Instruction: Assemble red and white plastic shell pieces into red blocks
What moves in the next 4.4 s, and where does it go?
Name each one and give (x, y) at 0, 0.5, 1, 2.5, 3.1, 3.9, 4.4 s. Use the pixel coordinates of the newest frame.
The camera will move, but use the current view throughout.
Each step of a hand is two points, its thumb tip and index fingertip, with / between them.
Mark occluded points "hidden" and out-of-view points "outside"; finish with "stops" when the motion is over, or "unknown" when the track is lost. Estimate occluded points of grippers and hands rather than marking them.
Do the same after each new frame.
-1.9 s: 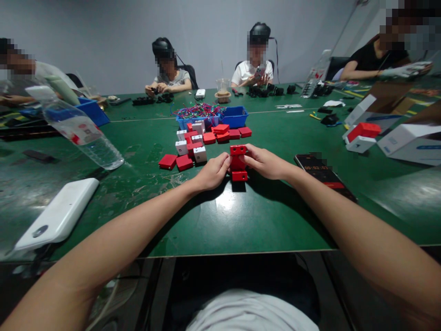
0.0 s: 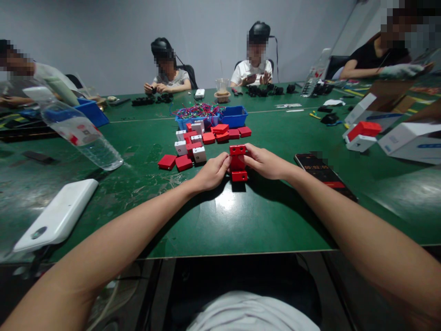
red plastic shell assembly: (238, 163) (238, 163) (238, 163) (239, 162) (239, 164) (230, 159) (236, 158)
left hand: (232, 158)/(232, 166) (232, 158)/(231, 167) (232, 158)/(231, 167) (232, 158)/(229, 168) (238, 160)/(232, 154) (227, 151)/(223, 156) (240, 168)/(233, 153)
right hand: (240, 157)/(238, 157) (240, 157)/(238, 157) (240, 158)/(238, 157) (237, 167)/(234, 156) (236, 168)/(226, 160) (234, 168)/(229, 151) (240, 144)/(243, 153)

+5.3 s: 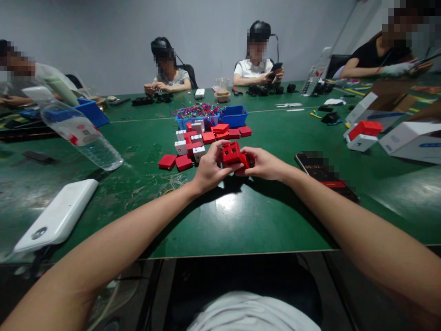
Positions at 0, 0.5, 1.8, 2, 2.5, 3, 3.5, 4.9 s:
red plastic shell assembly: (234, 155) (243, 168) (232, 155) stops
left hand: (242, 166)/(230, 145) (246, 182)/(245, 157) (227, 147)/(222, 146) (237, 158)/(230, 153) (236, 162)/(231, 157) (232, 152)/(227, 154) (237, 163)/(231, 156) unknown
right hand: (237, 176)/(235, 162) (237, 178)/(232, 162) (235, 156)/(236, 153) (240, 145)/(242, 152) (241, 147)/(243, 155) (238, 162)/(240, 151) (243, 162)/(242, 153) (236, 161)/(234, 150)

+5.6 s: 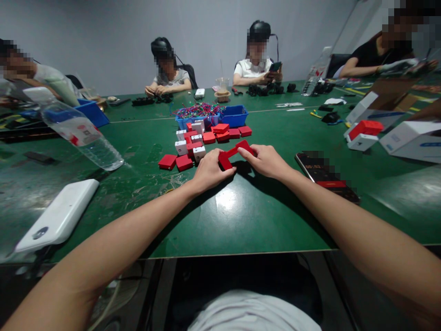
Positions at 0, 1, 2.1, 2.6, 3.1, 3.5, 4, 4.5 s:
left hand: (235, 169)/(226, 157) (233, 150)/(224, 160) (230, 152)/(225, 154) (230, 151)/(225, 153) (239, 163)/(231, 153) (241, 168)/(232, 157) (241, 173)/(234, 162) (235, 171)/(234, 160)
right hand: (237, 150)/(248, 161) (238, 165)/(244, 163) (232, 169)/(246, 167) (236, 168)/(241, 160) (248, 160)/(239, 146) (250, 158)/(238, 138) (245, 164)/(234, 142) (232, 171)/(229, 148)

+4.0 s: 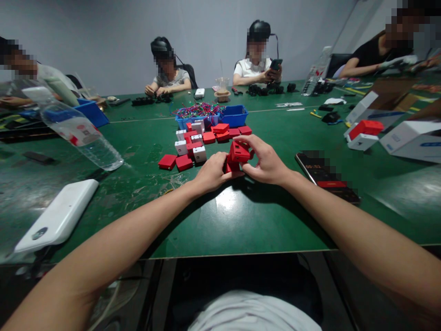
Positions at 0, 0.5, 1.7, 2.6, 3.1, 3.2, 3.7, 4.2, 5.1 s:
left hand: (241, 173)/(234, 162) (235, 171)/(234, 159) (231, 150)/(229, 147) (231, 152)/(222, 147) (228, 152)/(217, 152) (229, 155)/(217, 154) (241, 166)/(231, 155) (234, 150)/(226, 149) (239, 164)/(232, 152)
right hand: (245, 164)/(234, 142) (232, 171)/(230, 148) (234, 165)/(233, 157) (238, 171)/(234, 163) (231, 175)/(229, 151) (233, 171)/(230, 151) (240, 165)/(233, 152) (240, 167)/(234, 151) (239, 167)/(240, 159)

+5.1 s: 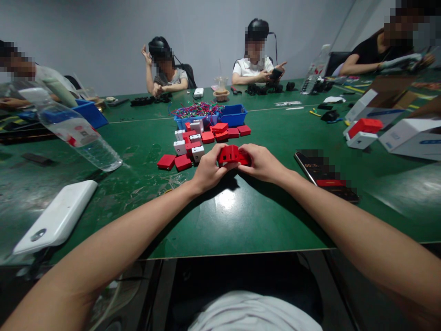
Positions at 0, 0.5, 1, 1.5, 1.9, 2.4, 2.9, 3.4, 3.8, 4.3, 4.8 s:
red plastic shell assembly: (233, 155) (231, 154) (232, 156) (234, 155) (234, 152) (236, 153) (233, 153) (229, 164) (228, 171) (228, 159) (230, 155)
left hand: (237, 163)/(231, 151) (233, 155)/(225, 152) unknown
right hand: (237, 166)/(238, 158) (237, 168)/(240, 157) (237, 169)/(235, 151) (242, 164)/(238, 149) (247, 156)/(239, 138) (247, 159)/(239, 138) (244, 158)/(235, 143) (240, 169)/(227, 156) (230, 187)/(222, 160) (229, 173)/(224, 152) (230, 169)/(228, 142)

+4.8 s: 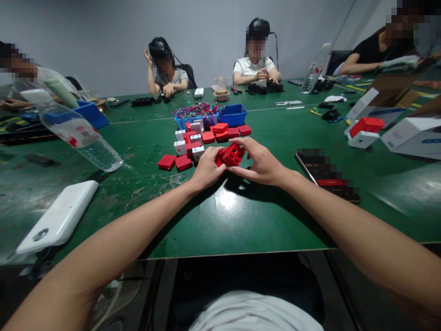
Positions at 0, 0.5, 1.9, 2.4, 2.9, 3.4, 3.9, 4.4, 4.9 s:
red plastic shell assembly: (231, 155) (236, 157) (240, 161) (241, 158) (237, 156) (237, 157) (232, 161) (230, 161) (234, 161)
left hand: (227, 163)/(228, 151) (241, 171)/(235, 153) (246, 175)/(234, 160) (244, 170)/(240, 171) (244, 168)/(239, 162) (244, 176)/(239, 155) (241, 161)/(239, 152) (236, 154)/(234, 155) (233, 160)/(230, 151)
right hand: (231, 169)/(228, 142) (242, 147)/(240, 143) (236, 150)/(245, 145) (235, 155)/(238, 143) (238, 157)/(237, 143) (245, 158)/(237, 141) (237, 156)/(232, 143) (238, 156)/(230, 146) (240, 156)/(233, 148)

